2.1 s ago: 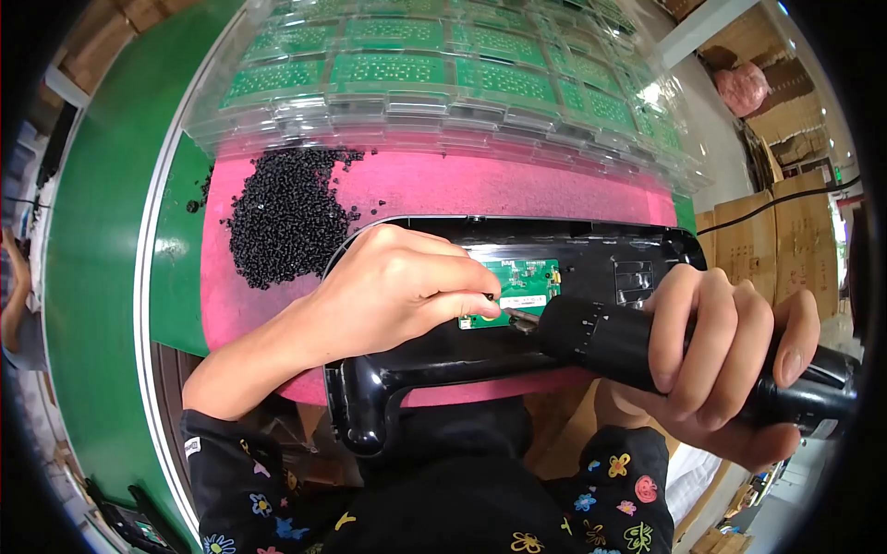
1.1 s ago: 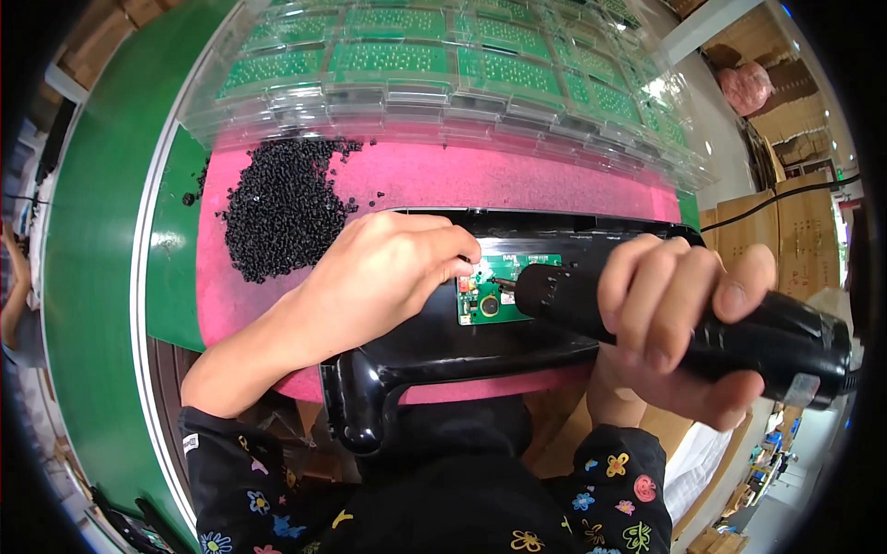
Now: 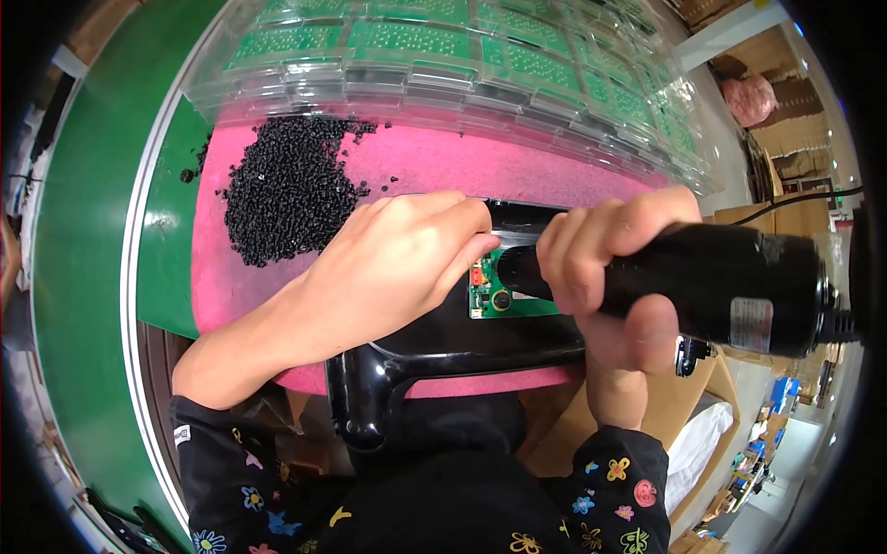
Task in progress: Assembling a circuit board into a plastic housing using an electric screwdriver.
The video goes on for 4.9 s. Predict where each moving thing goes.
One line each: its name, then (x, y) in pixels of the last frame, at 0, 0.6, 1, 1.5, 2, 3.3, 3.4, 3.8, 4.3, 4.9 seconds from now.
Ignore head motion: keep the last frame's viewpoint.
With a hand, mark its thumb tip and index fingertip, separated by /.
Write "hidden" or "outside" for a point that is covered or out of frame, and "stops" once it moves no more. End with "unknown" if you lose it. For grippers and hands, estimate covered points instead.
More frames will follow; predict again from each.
black electric screwdriver: (672, 281) (673, 300) (673, 330) (675, 330) (664, 330) (676, 336) (679, 335) (703, 340) (712, 320) (707, 301)
black plastic housing: (513, 324) (513, 324) (513, 324) (513, 324) (513, 324) (513, 324) (513, 324) (513, 324) (513, 324) (523, 309)
left hand: (476, 246)/(466, 238) (470, 279)/(469, 260) (478, 291)/(480, 275) (477, 303)/(482, 283) (491, 272)/(472, 258) (478, 321)/(474, 293) (479, 320)/(476, 292) (481, 344)/(508, 289) (457, 318)/(490, 266) (455, 228)/(477, 186)
right hand: (668, 314)/(633, 213) (731, 374)/(702, 258) (739, 427)/(736, 312) (744, 418)/(722, 301) (668, 419)/(638, 289) (735, 440)/(727, 329) (739, 433)/(736, 322) (763, 426)/(761, 314) (730, 367)/(710, 275) (735, 352)/(686, 264)

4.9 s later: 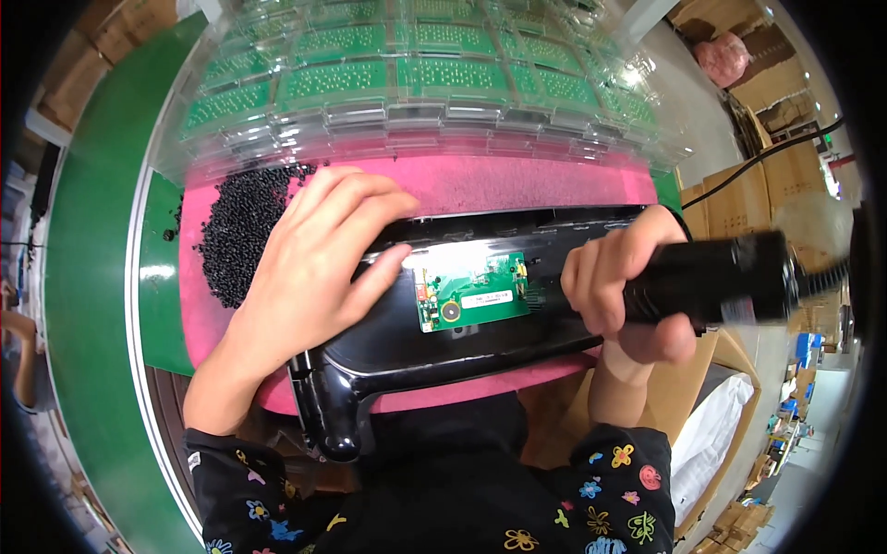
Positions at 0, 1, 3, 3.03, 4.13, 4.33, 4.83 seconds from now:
black electric screwdriver: (672, 281) (609, 166) stops
black plastic housing: (488, 316) (552, 314) hidden hidden hidden hidden (91, 462)
green circuit board: (471, 291) (487, 344) hidden hidden hidden hidden hidden
black plastic housing: hidden hidden hidden hidden (705, 440) (730, 448) (606, 364)
white foam wrapping sheet: hidden hidden (709, 468) (710, 471) (736, 474) (736, 474) hidden
left hand: (396, 250)/(405, 208) (344, 318)/(345, 285) (259, 161)/(279, 157) (266, 164)/(286, 162) (282, 235)/(304, 239) (325, 288)/(352, 305) (507, 294)/(524, 225)

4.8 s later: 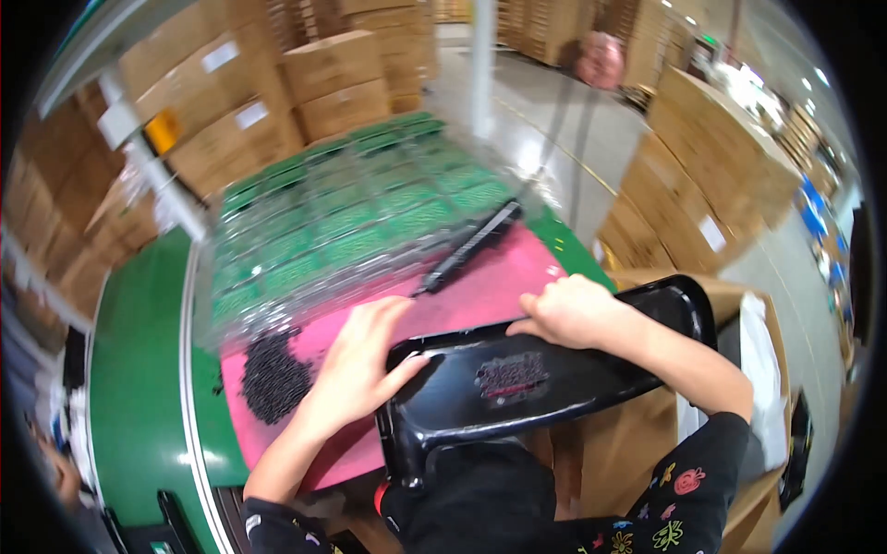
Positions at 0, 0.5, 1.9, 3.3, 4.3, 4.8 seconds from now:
black plastic housing: (541, 374) (462, 359) (429, 373) stops
green circuit board: hidden (422, 157) (422, 349) (431, 373) (423, 371) (431, 371)
left hand: (414, 357)/(403, 315) (387, 351)/(373, 345) (383, 378)/(369, 323) (407, 413)/(394, 364) (415, 411)/(395, 359) (420, 395)/(395, 359)
right hand: (513, 332)/(543, 310) (410, 162)/(408, 155) (456, 318)/(442, 308) (481, 382)/(456, 335) (506, 272)/(502, 223) (472, 222)/(503, 200)

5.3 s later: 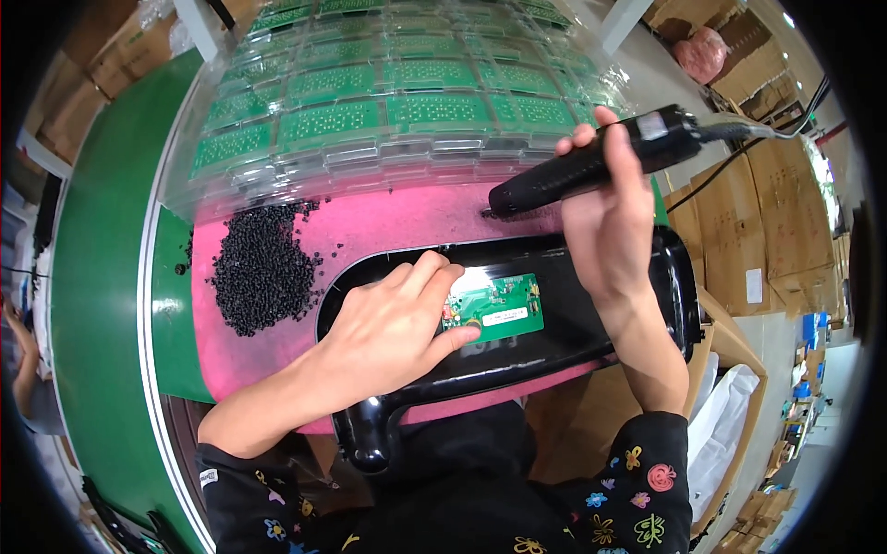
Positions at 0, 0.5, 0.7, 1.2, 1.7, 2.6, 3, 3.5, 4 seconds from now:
black electric screwdriver: (596, 163) (625, 260) (619, 286) (636, 286) (637, 299) (664, 251) (655, 245) (647, 229) (629, 268)
left hand: (472, 334)/(454, 275) (478, 328)/(487, 334) (469, 381)/(463, 361) (461, 327)/(449, 310) (465, 351)/(455, 320) (458, 336)/(456, 315) (453, 337)/(456, 319) (455, 324)/(453, 314) (462, 325)/(462, 308)
right hand: (627, 133)/(598, 108) (751, 226)/(704, 202) (747, 268)/(690, 245) (744, 296)/(701, 253) (744, 324)/(713, 273) (695, 249)/(645, 210) (655, 241)/(615, 208) (623, 244)/(590, 204) (735, 249)/(680, 217)

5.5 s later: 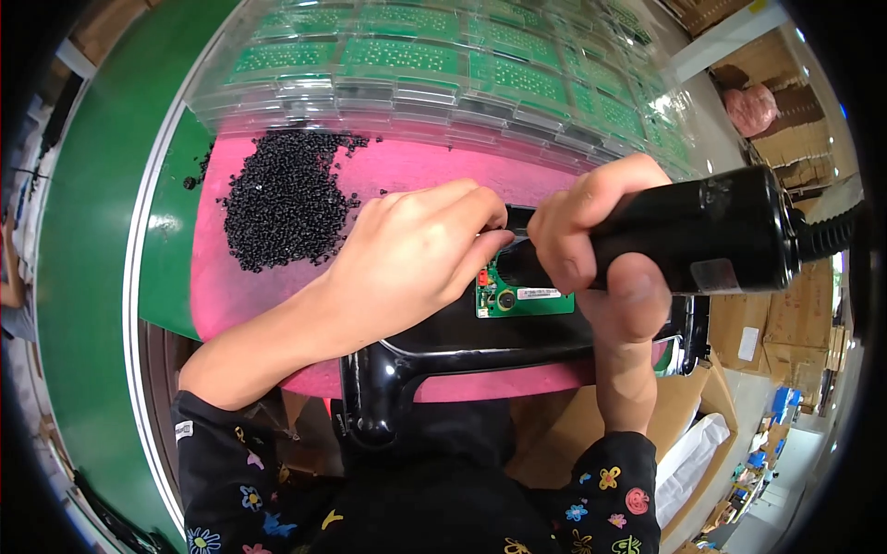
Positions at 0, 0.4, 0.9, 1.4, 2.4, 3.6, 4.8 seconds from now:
black electric screwdriver: (651, 242) (675, 292) (651, 282) (668, 309) (656, 327) (686, 330) (699, 316)
left hand: (496, 240)/(484, 224) (500, 287)/(492, 272) (480, 301)/(485, 265) (485, 271)/(494, 260) (491, 253)/(490, 246) (495, 301)/(499, 288) (470, 249)/(494, 216)
right hand: (599, 282)/(577, 212) (784, 331)/(745, 270) (761, 285)/(704, 230) (753, 343)/(687, 267) (673, 420)/(639, 305) (773, 398)/(751, 319) (716, 344)/(675, 271)

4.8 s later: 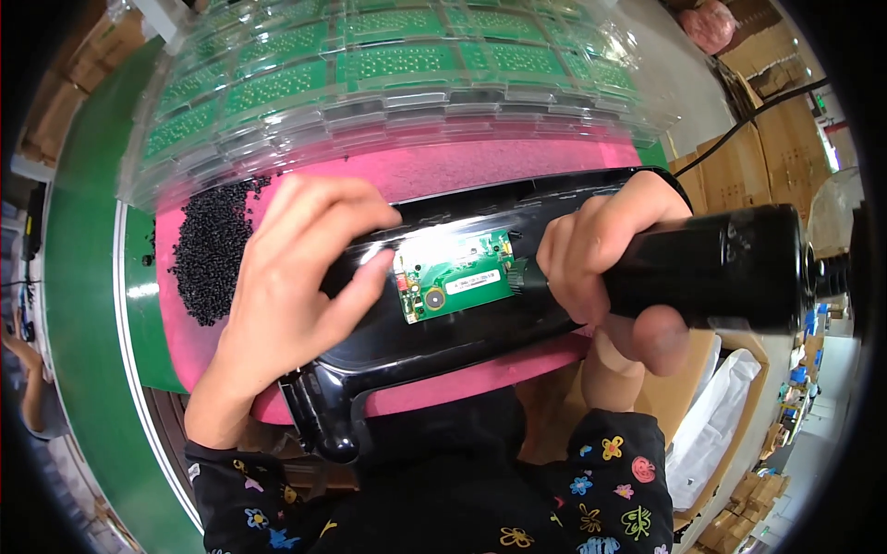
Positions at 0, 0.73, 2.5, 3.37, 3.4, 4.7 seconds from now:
black electric screwdriver: (672, 270) (638, 199) (557, 128) stops
black plastic housing: (471, 298) (480, 301) hidden hidden hidden (55, 405)
green circuit board: (455, 277) (459, 287) hidden hidden hidden (64, 408)
black plastic housing: hidden hidden (708, 377) (711, 375) (697, 371) (496, 283)
white foam wrapping sheet: hidden hidden (715, 412) (770, 430) (770, 430) hidden
left hand: (375, 258)/(384, 220) (358, 253)/(363, 224) unknown
right hand: (653, 337)/(596, 232) (709, 152)/(658, 138) (752, 408)/(751, 421) (691, 391)/(698, 394) (680, 390)/(688, 394) outside

